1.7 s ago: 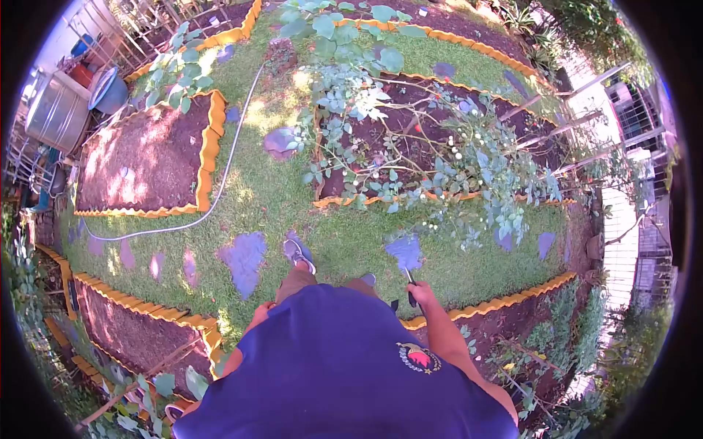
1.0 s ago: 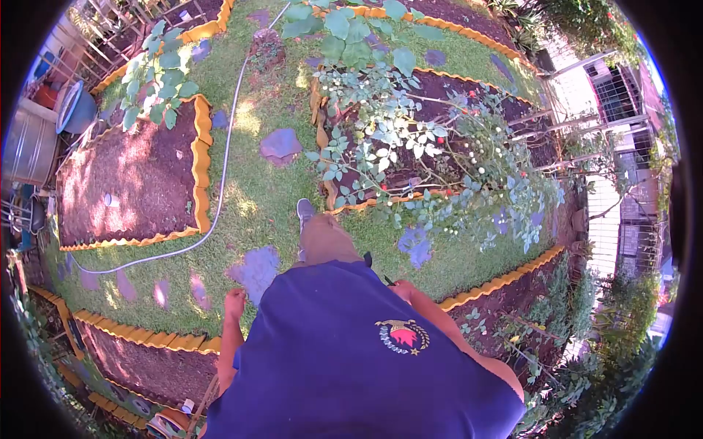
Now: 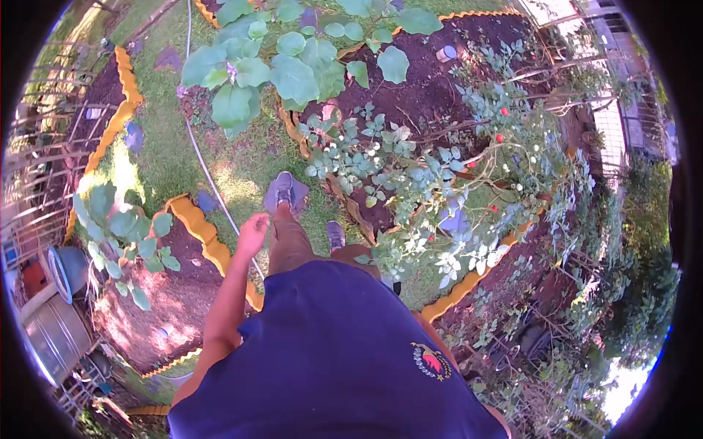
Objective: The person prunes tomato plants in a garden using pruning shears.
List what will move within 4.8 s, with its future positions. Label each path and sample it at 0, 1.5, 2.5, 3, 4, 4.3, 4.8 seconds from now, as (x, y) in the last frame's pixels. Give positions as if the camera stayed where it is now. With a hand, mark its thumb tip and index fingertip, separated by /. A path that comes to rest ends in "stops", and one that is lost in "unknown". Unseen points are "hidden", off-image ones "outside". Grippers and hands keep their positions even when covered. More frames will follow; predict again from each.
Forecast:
black-handled pruning shears: hidden (370, 116) (367, 126) (395, 103) (418, 147) (415, 150) (396, 151)
left hand: (268, 223)/(268, 217) (335, 125)/(340, 127) (340, 123)/(343, 125) (362, 102)/(361, 92) (396, 139)/(397, 131) stops
right hand: (395, 320)/(395, 318) (353, 121)/(364, 123) (350, 131)/(360, 132) (383, 103)/(396, 105) (419, 152)/(430, 155) (404, 146)/(421, 151) (389, 147)/(406, 154)

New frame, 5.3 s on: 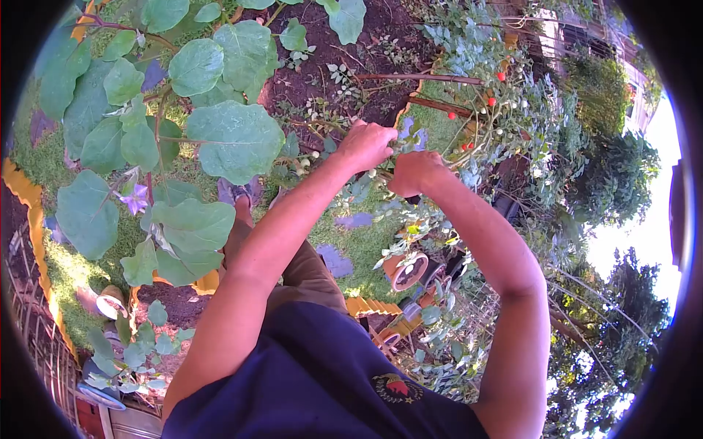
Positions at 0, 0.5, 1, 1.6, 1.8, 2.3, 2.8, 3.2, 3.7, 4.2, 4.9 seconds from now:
black-handled pruning shears: (404, 189) (406, 194) (451, 162) (470, 145) (464, 140) (455, 146) (427, 143) (421, 144) (432, 136) (513, 137) (568, 305)
small tomato leaf sprig: (401, 139) (399, 139) (376, 84) hidden hidden hidden hidden hidden hidden hidden hidden
left hand: (389, 153)/(390, 142) (390, 152)/(390, 141) (372, 92)/(369, 81) (411, 148)/(409, 137) (404, 145)/(409, 137) (403, 149)/(408, 137) (415, 141)/(417, 137) (409, 136)/(412, 135) (404, 107)/(400, 97) (371, 49)/(348, 30) (444, 348)/(444, 352)
right hand: (404, 185)/(409, 178) (396, 185)/(406, 178) (444, 167)/(450, 156) (458, 145)/(462, 149) (451, 141)/(457, 144) (442, 149)/(449, 150) (414, 152)/(431, 151) (408, 157)/(422, 153) (418, 144)/(430, 142) (509, 132)/(503, 131) (575, 307)/(579, 293)

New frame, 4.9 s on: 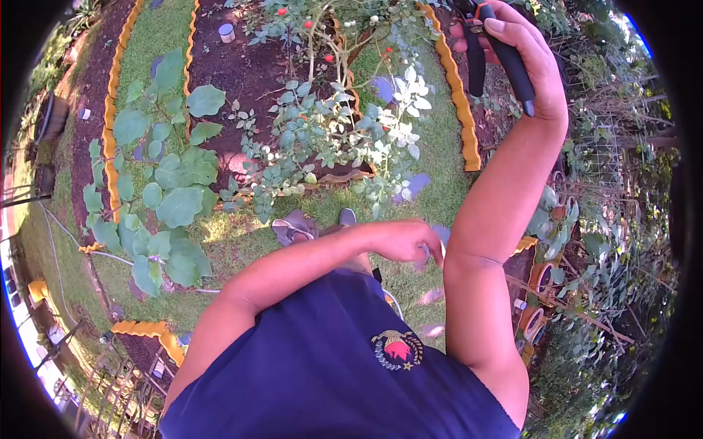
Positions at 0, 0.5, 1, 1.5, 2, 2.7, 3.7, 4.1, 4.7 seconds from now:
black-handled pruning shears: (489, 38) (467, 196) (445, 191) (396, 133) (372, 145) (343, 136) (346, 138) (378, 125) (382, 123)
left hand: (419, 254)/(438, 261) (330, 190)/(323, 184) (309, 165)/(301, 158) (315, 167)/(305, 159) (329, 164)/(325, 164) (323, 181)/(319, 185) (322, 188)/(320, 194) (291, 232)/(286, 238) (353, 77)/(348, 82)
right hand: (495, 23)/(475, 6) (473, 196)/(460, 184) (451, 190)/(436, 185) (398, 130)/(388, 132) (370, 134)/(366, 146) (350, 136)/(342, 143) (351, 138)/(347, 144) (383, 122)/(373, 131) (393, 125)/(383, 128)

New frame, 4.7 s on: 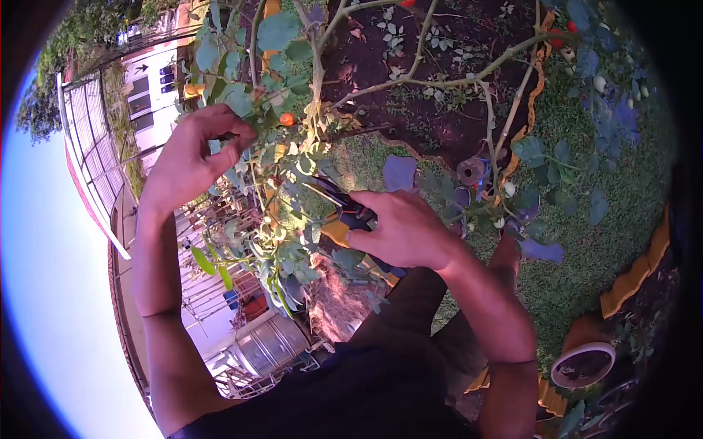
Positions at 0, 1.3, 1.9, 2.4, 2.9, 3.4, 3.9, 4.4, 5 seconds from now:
black-handled pruning shears: (354, 212) (324, 203) (373, 175) (364, 162) (354, 159) (348, 159) (357, 165) (356, 175) (348, 168)
bunch of tomato leaf clippings: (244, 123) (259, 112) (260, 123) (303, 128) (287, 124) (287, 120) (229, 112) (288, 140) (296, 140)
left hand: (240, 139)/(248, 138) (268, 128)/(254, 119) (269, 126)/(266, 125) (315, 146)/(304, 139) (297, 138)/(290, 135) (293, 137)/(286, 134) (246, 113)/(239, 115) (296, 152)/(276, 140) (313, 154)/(291, 143)
right hand: (356, 235)/(364, 217) (324, 236)/(335, 185) (373, 198)/(369, 160) (370, 182)/(359, 154) (354, 175)/(346, 160) (346, 172)/(339, 160) (357, 182)/(352, 162) (354, 179)/(349, 179) (346, 164)/(338, 171)

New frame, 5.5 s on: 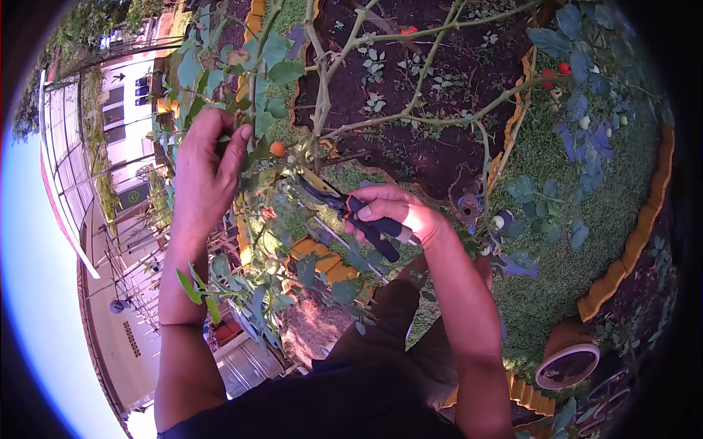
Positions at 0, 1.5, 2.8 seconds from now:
black-handled pruning shears: (351, 210) (337, 200) (348, 207)
bunch of tomato leaf clippings: (237, 123) hidden (160, 178)
left hand: (249, 133)/(233, 133) (294, 230)/(299, 219) (161, 179)/(159, 177)
right hand: (364, 212)/(347, 212) (335, 204)/(327, 199) (357, 242)/(360, 193)

